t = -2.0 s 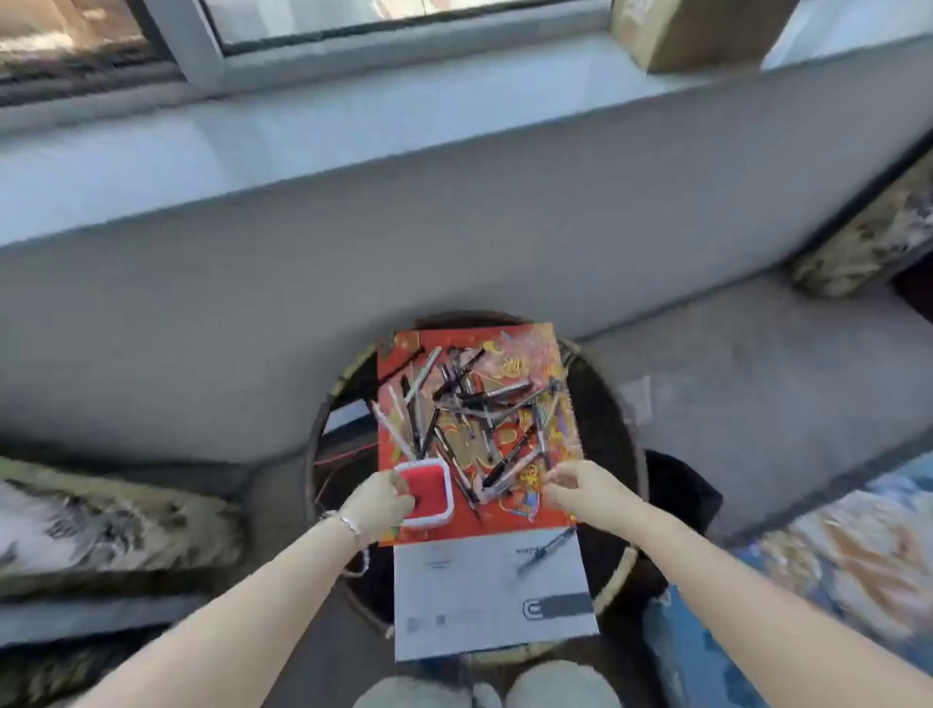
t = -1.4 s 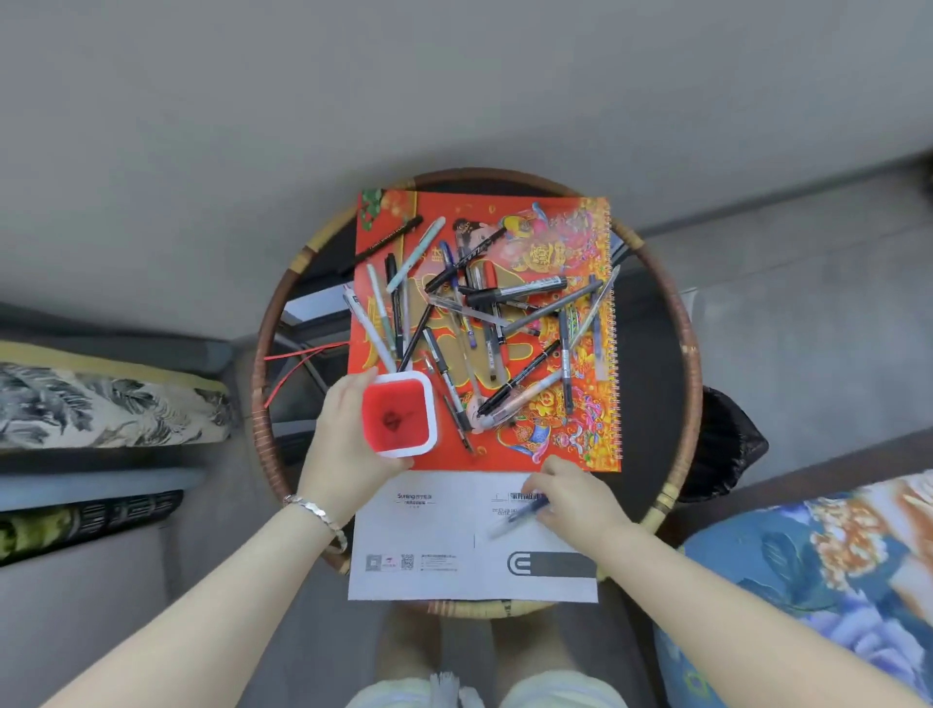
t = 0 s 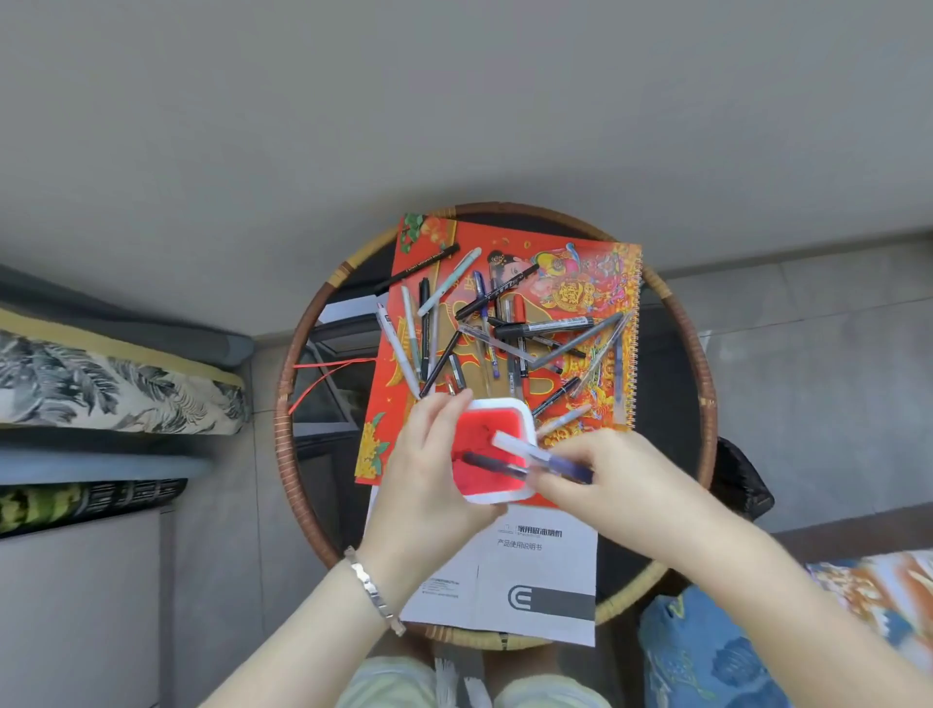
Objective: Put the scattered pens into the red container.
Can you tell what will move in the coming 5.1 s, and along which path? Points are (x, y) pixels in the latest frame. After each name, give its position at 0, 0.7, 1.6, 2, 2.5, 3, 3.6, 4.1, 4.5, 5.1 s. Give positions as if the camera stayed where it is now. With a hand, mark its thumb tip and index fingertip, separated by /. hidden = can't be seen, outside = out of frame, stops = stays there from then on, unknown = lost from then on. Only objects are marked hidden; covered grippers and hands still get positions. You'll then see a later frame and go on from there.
red container with white rim: (490, 451) (509, 398) (492, 368) (485, 404) (486, 421) (429, 405) (484, 428) (483, 409) (448, 377) (444, 396)
pair of pens, translucent blue and black: (528, 460) (539, 338) (504, 334) (500, 373) hidden hidden hidden hidden hidden hidden
pair of clear pens with dark grips: (615, 365) hidden (620, 358) (586, 412) (510, 402) hidden hidden hidden hidden hidden
pair of pens, black and translucent white: (560, 409) (560, 409) (560, 409) (560, 409) (537, 425) (516, 440) (573, 417) (495, 407) (460, 372) (455, 389)
thick black marker and grey pen: (544, 328) (544, 328) (544, 328) (544, 328) (544, 328) (544, 328) (544, 328) (544, 328) (528, 330) (606, 307)
left hand: (514, 501)/(474, 388) (542, 443)/(491, 341) (528, 414)/(474, 320) (516, 449)/(468, 351) (515, 466)/(464, 365) (466, 445)/(410, 354) (511, 476)/(471, 372) (517, 445)/(466, 350) (484, 412)/(428, 326) (473, 427)/(424, 348)
right hand: (520, 467)/(566, 504) (553, 369)/(583, 315) (614, 346)/(605, 369) (582, 410)/(617, 456) (537, 417)/(527, 386) (553, 446)/(540, 422) (536, 400)/(524, 410) (513, 402)/(528, 348) (573, 358)/(545, 299) (572, 298)/(572, 297)

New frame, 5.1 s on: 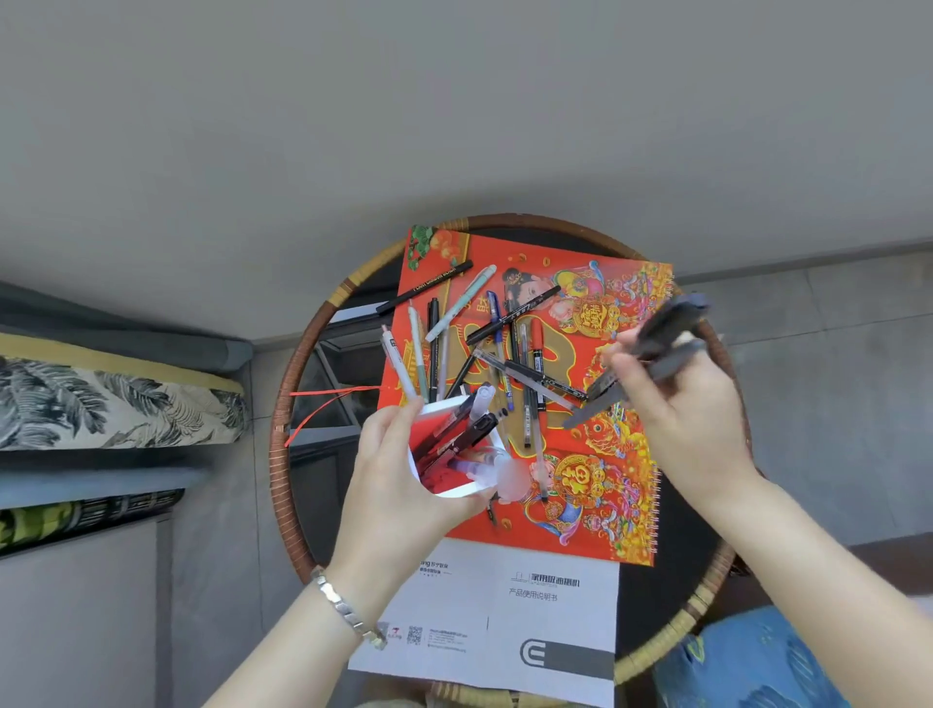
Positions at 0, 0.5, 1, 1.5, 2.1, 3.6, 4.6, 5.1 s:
red container with white rim: (456, 450) (502, 480) (503, 476) (570, 467) (576, 420) (556, 474) (585, 434) (569, 457)
thick black marker and grey pen: (646, 355) (570, 506) (524, 496) (584, 488) (585, 434) (552, 483) (590, 426) (573, 450)
pair of white pens: (404, 358) (404, 358) (404, 358) (404, 358) (418, 350) hidden (565, 407) (550, 429)
black capped pen and pale pen: (436, 346) (436, 346) (436, 346) (436, 346) (436, 346) (436, 346) (414, 351) (472, 368)
left hand: (490, 488)/(434, 392) (537, 539)/(488, 411) (552, 534)/(483, 404) (507, 424)/(493, 378) (431, 367)/(416, 377) (530, 429)/(556, 394) (433, 373)/(428, 389) (444, 407)/(463, 421)
right hand: (611, 350)/(610, 349) (534, 513)/(576, 457) (558, 504)/(544, 440) (547, 534)/(588, 444) (536, 474)/(587, 392) (508, 531)/(553, 431) (543, 484)/(596, 413) (522, 506)/(574, 436)

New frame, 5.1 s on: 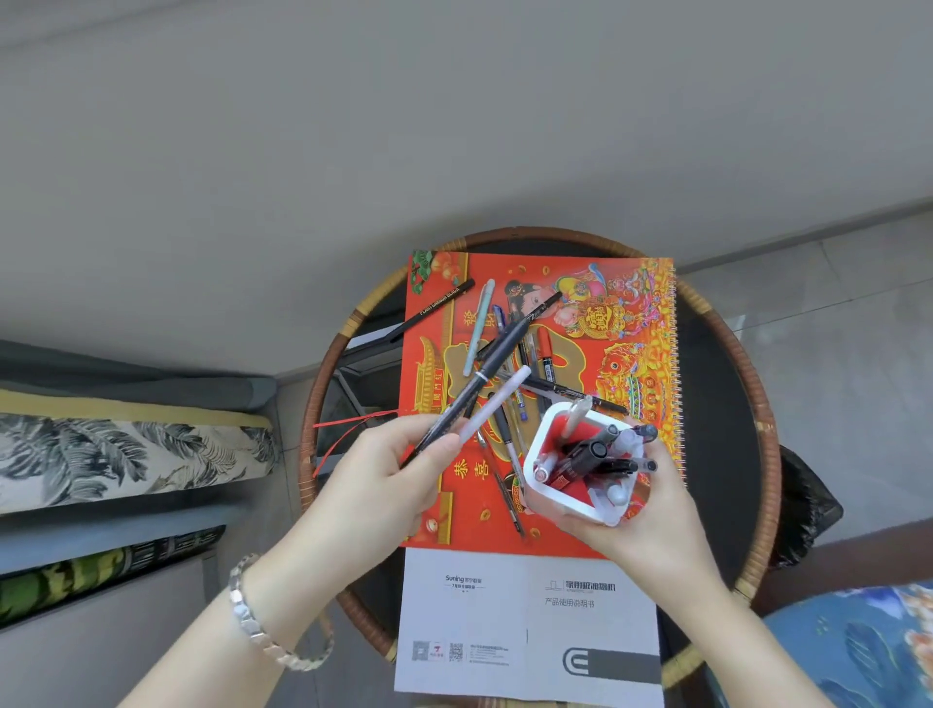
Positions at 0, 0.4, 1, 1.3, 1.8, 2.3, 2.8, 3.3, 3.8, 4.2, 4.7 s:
red container with white rim: (583, 464) (579, 491) (577, 505) (582, 510) (572, 510) (588, 494) (572, 405) (571, 405) (587, 413) (575, 443) (601, 477)
thick black marker and grey pen: (586, 457) (576, 483) (568, 496) (571, 500) hidden hidden hidden hidden hidden hidden hidden
black capped pen and pale pen: (478, 387) (541, 462) (479, 348) (412, 375) (471, 494) hidden hidden hidden hidden hidden hidden
light blue pen and thin black pen: (478, 327) (478, 327) (478, 327) (478, 327) (478, 327) (478, 327) (481, 305) (486, 324) (444, 315) (469, 397) (525, 457)
left hand: (455, 429)/(474, 441) (536, 466)/(501, 502) (476, 409)/(524, 428) (466, 417)/(483, 399) (549, 475)/(534, 446) (566, 465)/(595, 404) (474, 320)/(450, 296) (489, 344)/(470, 347) (456, 317)/(465, 317) (503, 414)/(501, 400) (535, 471)/(545, 405)
right hand: (542, 517)/(586, 443) (551, 548)/(587, 457) (547, 565)/(586, 473) (552, 571)/(593, 483) (536, 577)/(575, 467) (539, 544)/(576, 434) (540, 456)/(585, 375) (543, 449)/(577, 380) (546, 457)/(592, 392) (531, 488)/(578, 410) (559, 531)/(603, 444)

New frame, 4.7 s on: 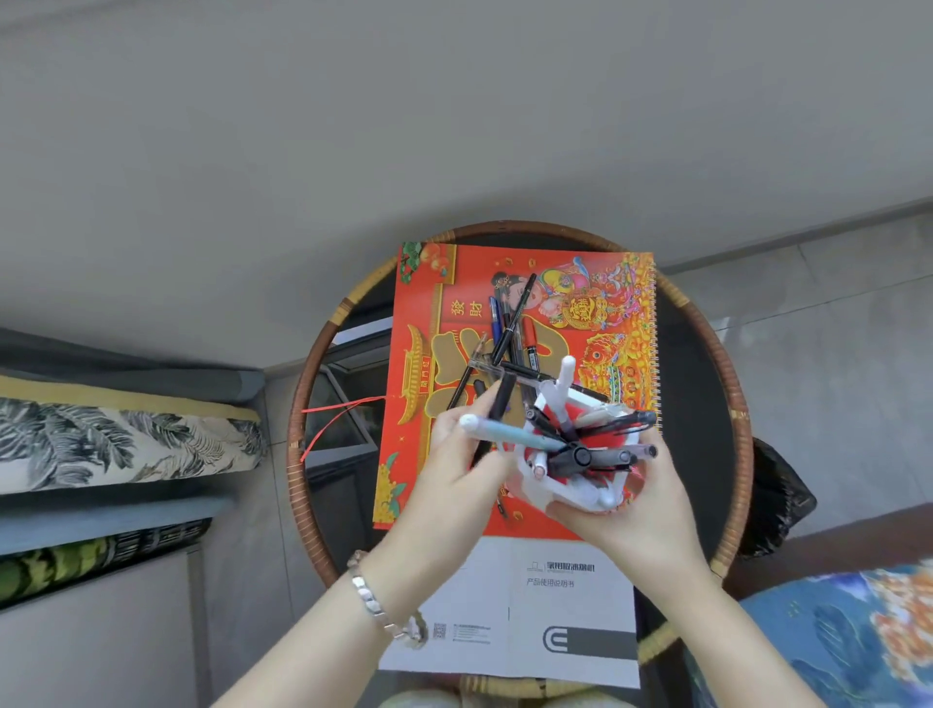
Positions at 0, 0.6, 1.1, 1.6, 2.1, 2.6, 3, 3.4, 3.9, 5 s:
red container with white rim: (577, 451) (599, 477) (583, 472) (580, 459) (590, 474) (622, 450) (605, 458) (600, 469) (569, 478) (579, 481)
light blue pen and thin black pen: (504, 429) (522, 464) (537, 449) hidden hidden hidden hidden hidden hidden hidden
pair of dark pens with orange tips: (456, 397) (456, 397) (456, 397) (456, 397) (456, 397) (466, 381) (474, 431) (398, 383) (432, 373) (531, 467)
left hand: (515, 444)/(524, 380) (476, 449)/(473, 439) (523, 449)/(519, 380) (550, 421)/(575, 350) (574, 486)/(582, 414) (502, 407)/(444, 377) (485, 429)/(471, 445) (418, 373)/(434, 383) (478, 380)/(486, 366) (531, 471)/(544, 436)
right hand: (537, 501)/(580, 421) (562, 527)/(604, 448) (543, 518)/(588, 435) (527, 506)/(573, 416) (530, 522)/(569, 441) (585, 499)/(623, 429) (569, 506)/(609, 438) (561, 516)/(603, 446) (533, 531)/(573, 448) (532, 535)/(580, 462)

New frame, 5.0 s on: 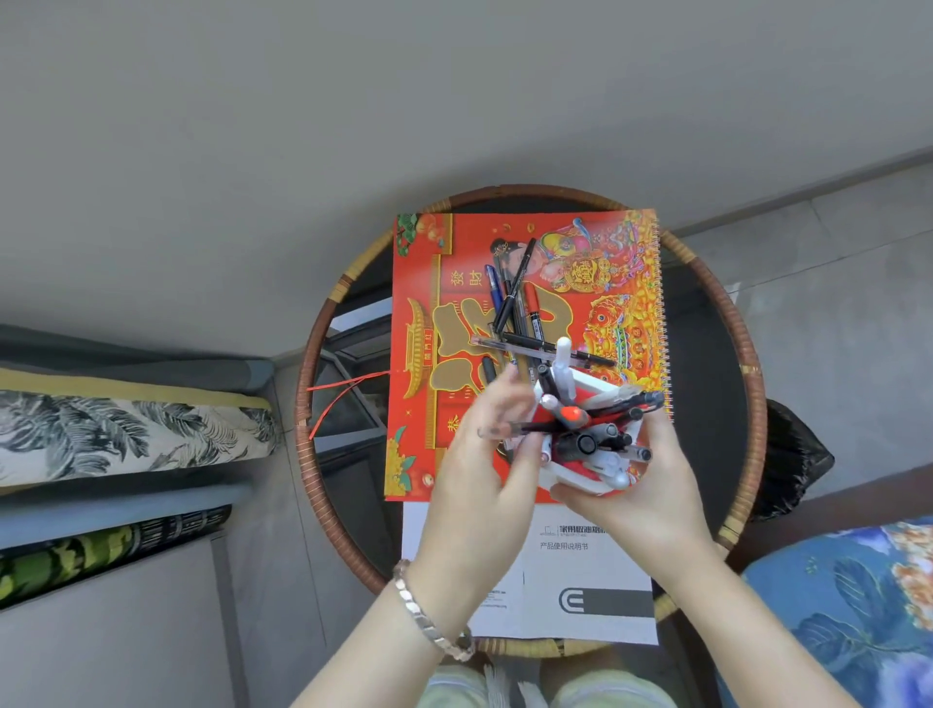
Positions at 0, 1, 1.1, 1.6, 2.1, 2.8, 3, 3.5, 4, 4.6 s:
red container with white rim: (586, 435) (488, 408) (466, 400) (438, 395) (498, 404) (518, 424) (495, 405) (439, 376) (427, 404) (444, 414)
pair of pens, clear grey and black: (542, 350) (542, 350) (506, 330) (519, 299) (535, 348) hidden hidden hidden hidden hidden
red-capped marker and grey pen: (535, 317) (535, 317) (535, 317) (535, 317) (535, 317) (535, 317) (535, 317) (535, 317) (540, 332) (607, 295)
left hand: (536, 425)/(547, 388) (513, 456)/(479, 353) (494, 441)/(448, 346) (471, 438)/(404, 339) (537, 449)/(489, 333) (527, 481)/(505, 355) (508, 448)/(490, 328) (479, 411)/(420, 317) (471, 440)/(407, 342) (489, 459)/(425, 355)
right hand: (541, 490)/(586, 416) (521, 454)/(505, 332) (547, 383)/(516, 316) (539, 323)/(550, 329) (528, 391)/(523, 383) (552, 378)/(540, 342) (494, 426)/(505, 350) (542, 327)/(535, 316) (549, 381)/(552, 393) (603, 355)/(565, 355)

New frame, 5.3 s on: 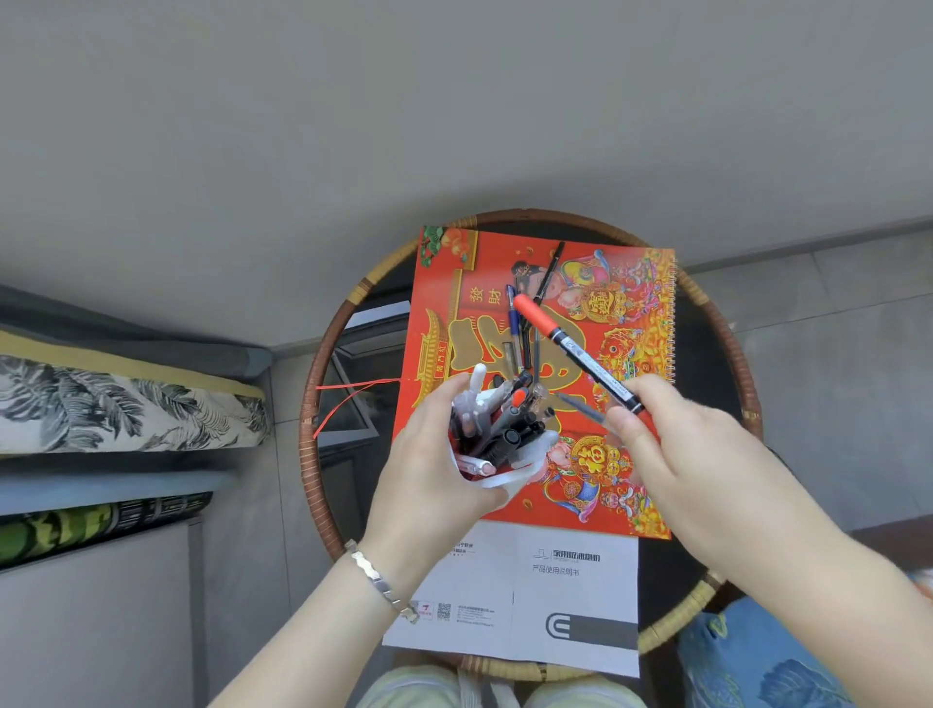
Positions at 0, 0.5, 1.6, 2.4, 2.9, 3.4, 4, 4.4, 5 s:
red container with white rim: (499, 441) (519, 458) (518, 456) (500, 430) (450, 384) (442, 400) (503, 435) (513, 458) (510, 470)
red-capped marker and grey pen: (583, 361) (545, 382) (639, 416) (505, 372) (456, 355) (448, 376) (525, 423) (534, 446) (524, 465)
blue-capped pen and clear pen: (515, 328) (515, 328) (515, 328) (515, 328) (516, 326) (537, 373) (719, 395) (653, 443) (648, 465)
left hand: (537, 489)/(489, 374) (526, 494)/(508, 382) (547, 511)/(505, 386) (544, 467)/(499, 354) (491, 418)/(435, 333) (484, 436)/(430, 348) (537, 479)/(496, 376) (552, 498)/(507, 389) (541, 515)/(499, 406)
right hand: (603, 401)/(605, 414) (569, 393)/(564, 430) (559, 435)/(566, 403) (510, 444)/(510, 371) (508, 363)/(537, 368) (530, 407)/(533, 420) (585, 403)/(588, 403) (545, 450)/(541, 453) (550, 442)/(572, 452)

